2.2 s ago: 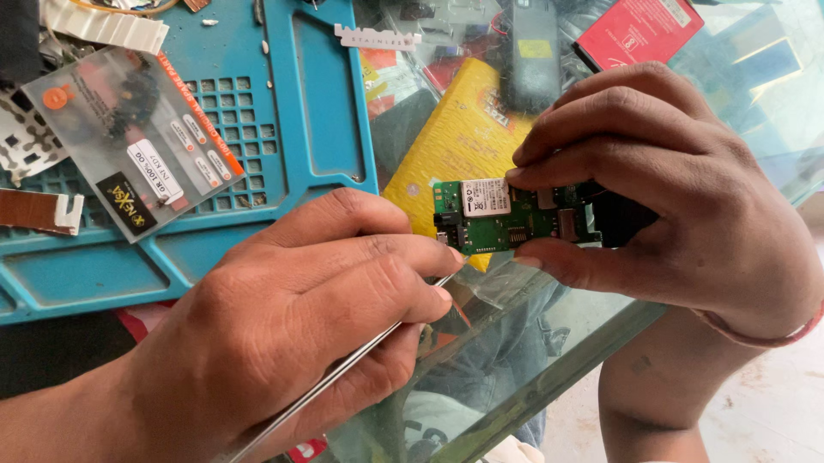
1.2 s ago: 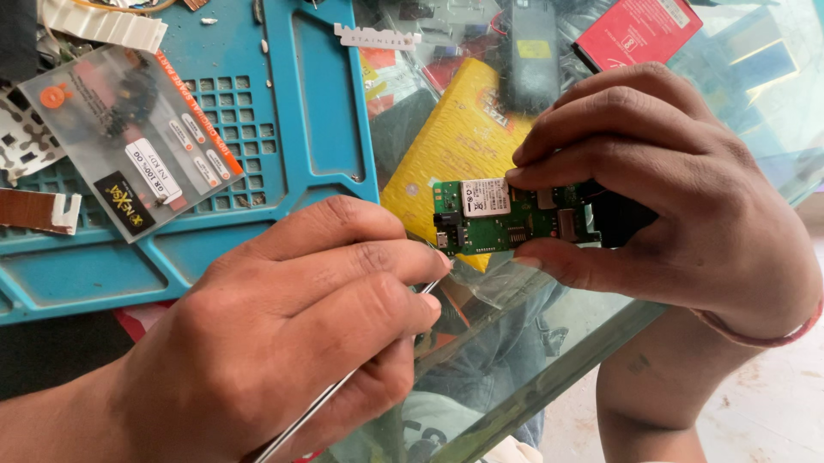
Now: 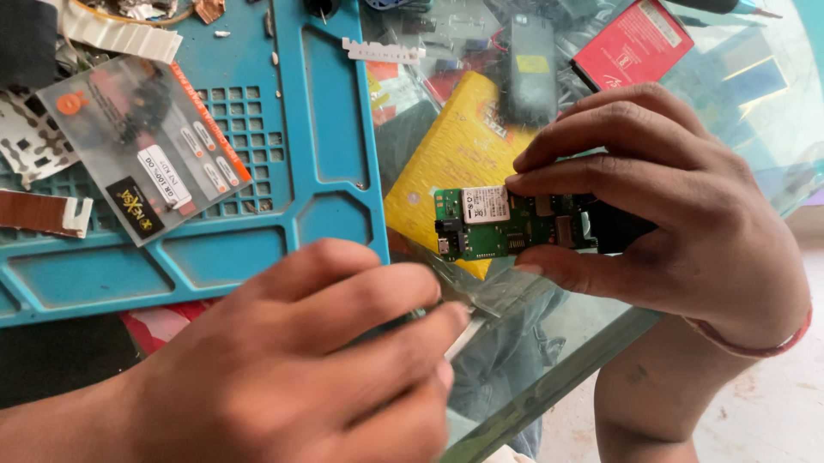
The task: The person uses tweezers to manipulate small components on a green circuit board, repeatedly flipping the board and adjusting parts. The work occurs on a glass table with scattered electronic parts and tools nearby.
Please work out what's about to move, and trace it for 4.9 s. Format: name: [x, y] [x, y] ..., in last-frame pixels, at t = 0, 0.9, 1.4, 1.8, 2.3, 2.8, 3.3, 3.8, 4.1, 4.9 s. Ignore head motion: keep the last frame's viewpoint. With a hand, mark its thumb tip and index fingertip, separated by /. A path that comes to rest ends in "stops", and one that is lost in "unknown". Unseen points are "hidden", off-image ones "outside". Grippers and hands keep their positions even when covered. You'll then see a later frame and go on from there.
metal tweezers: [453, 347] [348, 379] [342, 372] [331, 370] [290, 372] [305, 381] [327, 377] [332, 377] [340, 377] [340, 379]
left hand: [433, 396]/[419, 379] [444, 338]/[431, 297] [442, 326]/[434, 297] [438, 329]/[426, 290] [407, 303]/[384, 292] [427, 325]/[394, 305] [414, 316]/[370, 310] [422, 327]/[387, 313] [421, 330]/[388, 322] [429, 330]/[396, 320]

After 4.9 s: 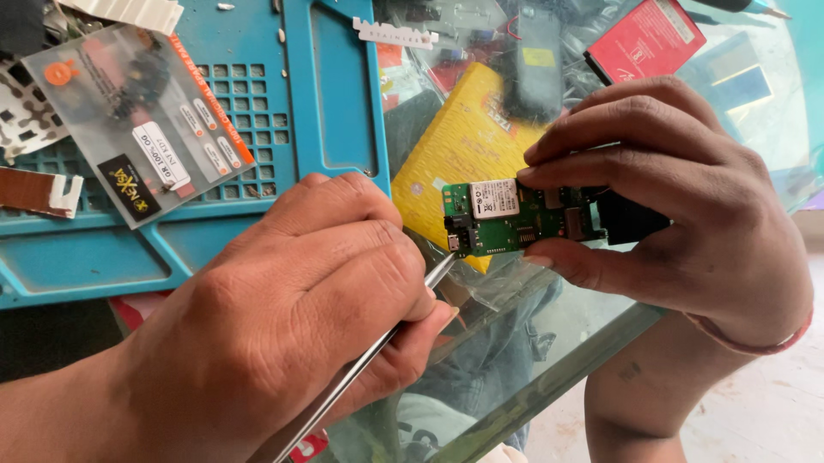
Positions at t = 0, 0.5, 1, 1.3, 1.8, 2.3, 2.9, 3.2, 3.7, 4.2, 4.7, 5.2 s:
green circuit board: [545, 215] [545, 215] [544, 215] [546, 215] [546, 214] [545, 215] [546, 214] [545, 214] [547, 219] [573, 221] [577, 216] [579, 216]
metal tweezers: [354, 373] [354, 374] [343, 369] [337, 366] [351, 382] [347, 386] [338, 374] [340, 375] [356, 373] [347, 345] [371, 340] [443, 262]
left hand: [444, 323]/[414, 312] [443, 321]/[410, 317] [437, 324]/[405, 314] [437, 320]/[413, 298] [448, 335]/[423, 313] [439, 340]/[418, 328] [421, 316]/[397, 310] [430, 327]/[405, 317] [439, 321]/[419, 304] [470, 318]/[483, 242] [453, 307]/[465, 259] [452, 320]/[488, 272]
right hand: [541, 259]/[541, 177] [543, 256]/[542, 174] [546, 258]/[544, 173] [544, 256]/[544, 175] [542, 258]/[545, 175] [541, 259]/[543, 172] [541, 255]/[542, 172] [541, 261]/[544, 173] [541, 261]/[542, 176] [585, 374]/[645, 348] outside [562, 382]/[553, 386]

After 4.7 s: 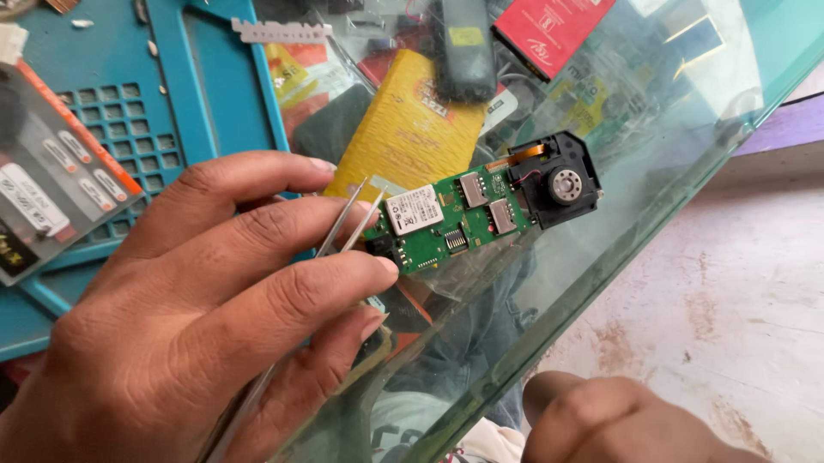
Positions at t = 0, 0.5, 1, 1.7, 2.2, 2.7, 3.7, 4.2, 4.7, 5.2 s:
green circuit board: [479, 208] [484, 207] [474, 209] [476, 226] [475, 225] [484, 233] [484, 244] stops
metal tweezers: [268, 368] [348, 273] [369, 297] [379, 307] [378, 303] [339, 393] [340, 317] [347, 300] [358, 310] [347, 304]
left hand: [364, 318]/[365, 269] [369, 331]/[391, 279] [349, 371]/[388, 306] [365, 379]/[398, 309] [363, 361]/[404, 305] [381, 362]/[422, 315] [449, 247]/[445, 224] [454, 249]/[455, 232] [457, 249]/[453, 236] [459, 244]/[466, 225]
right hand: outside [522, 369]/[516, 373] [515, 368]/[510, 354] [591, 244]/[541, 119] [558, 255]/[518, 162] [557, 258]/[521, 161] [549, 242]/[524, 150] [550, 263]/[518, 151] [546, 258]/[518, 152] [544, 254]/[519, 155]

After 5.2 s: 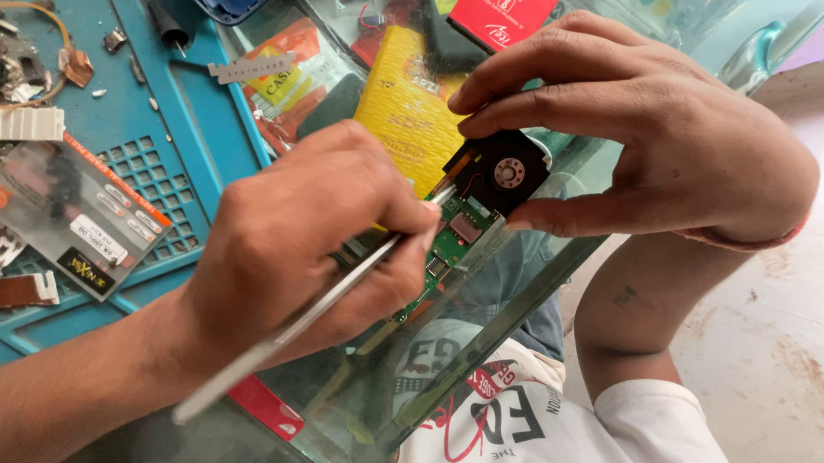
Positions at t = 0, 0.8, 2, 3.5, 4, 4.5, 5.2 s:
green circuit board: [461, 224] [454, 226] [466, 200] [462, 201] [461, 190] [398, 203] [471, 177]
metal tweezers: [319, 304] [386, 284] [387, 216] [384, 215] [387, 197] [269, 261] [313, 266]
left hand: [421, 230]/[414, 215] [452, 316]/[394, 202] [458, 236]/[414, 173] [457, 240]/[408, 180] [446, 234]/[403, 166] [327, 250]/[307, 214] [408, 181]/[384, 170]
right hand: [523, 221]/[471, 131] [528, 230]/[486, 142] [533, 216]/[500, 100] [536, 218]/[497, 98] [527, 205]/[499, 77] [487, 197]/[473, 158] [537, 200]/[528, 88]

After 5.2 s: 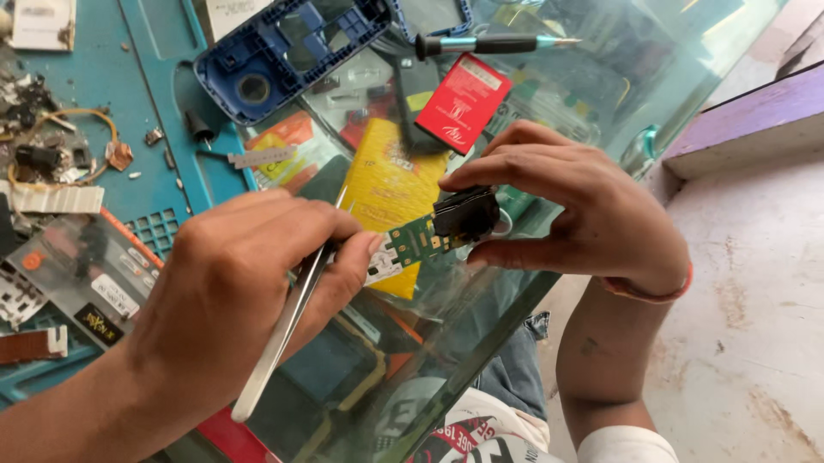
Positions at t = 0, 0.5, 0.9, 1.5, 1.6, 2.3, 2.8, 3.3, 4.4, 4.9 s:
metal tweezers: [294, 309] [304, 286] [276, 277] [274, 356] [280, 362] [334, 275] [304, 369] [303, 372] [297, 359] [291, 352]
white keypad membrane sheet: [381, 260] [371, 248] [367, 256] [384, 270] [380, 273] [395, 262] [406, 272] hidden [389, 268] [389, 264]
left hand: [367, 244]/[349, 237] [357, 226]/[331, 226] [346, 203]/[335, 198] [330, 301]/[319, 259] [335, 309]/[327, 261] [338, 314]/[346, 268] [331, 337]/[331, 313] [330, 339]/[331, 308] [352, 319]/[336, 293] [353, 322]/[340, 276]
right hand: [476, 258]/[454, 177] [478, 254]/[443, 176] [479, 253]/[443, 182] [505, 242]/[454, 179] [506, 240]/[459, 179] [440, 284]/[398, 203] [443, 289]/[405, 211] unknown

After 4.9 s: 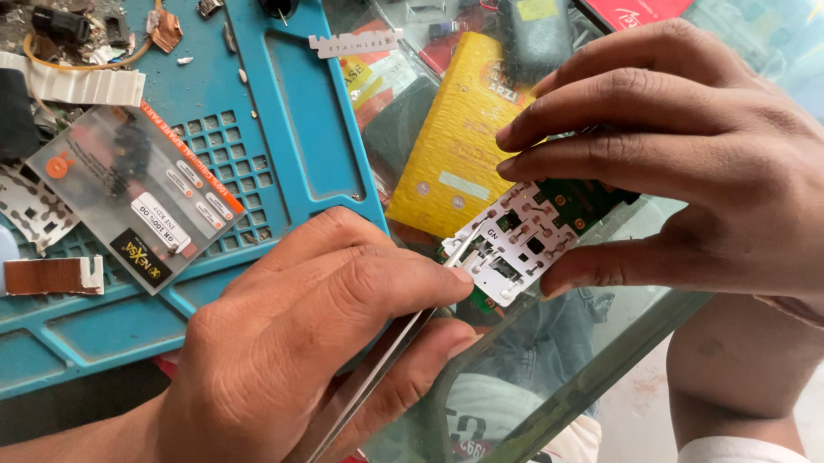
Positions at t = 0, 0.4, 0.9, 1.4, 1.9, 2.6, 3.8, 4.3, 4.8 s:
green circuit board: [543, 225] [544, 230] [534, 237] [531, 240] [521, 248] hidden [520, 248] [519, 247] [516, 242]
metal tweezers: [381, 367] [380, 363] [374, 364] [370, 388] [385, 400] [379, 395] [375, 397] [371, 394] [371, 382]
white keypad membrane sheet: [510, 246] [512, 243] [509, 231] [507, 233] [500, 222] hidden [494, 227] [492, 225] [485, 219]
left hand: [462, 326]/[462, 267] [464, 324]/[460, 261] [440, 320]/[446, 279] [421, 317]/[438, 306] [413, 338]/[432, 332] [409, 320]/[426, 318] [416, 327]/[436, 312] [416, 324]/[432, 312] [420, 326]/[424, 316]
right hand: [555, 288]/[517, 161] [524, 298]/[509, 171] [535, 246]/[504, 169] [545, 243]/[504, 168] [533, 228]/[506, 163] unknown

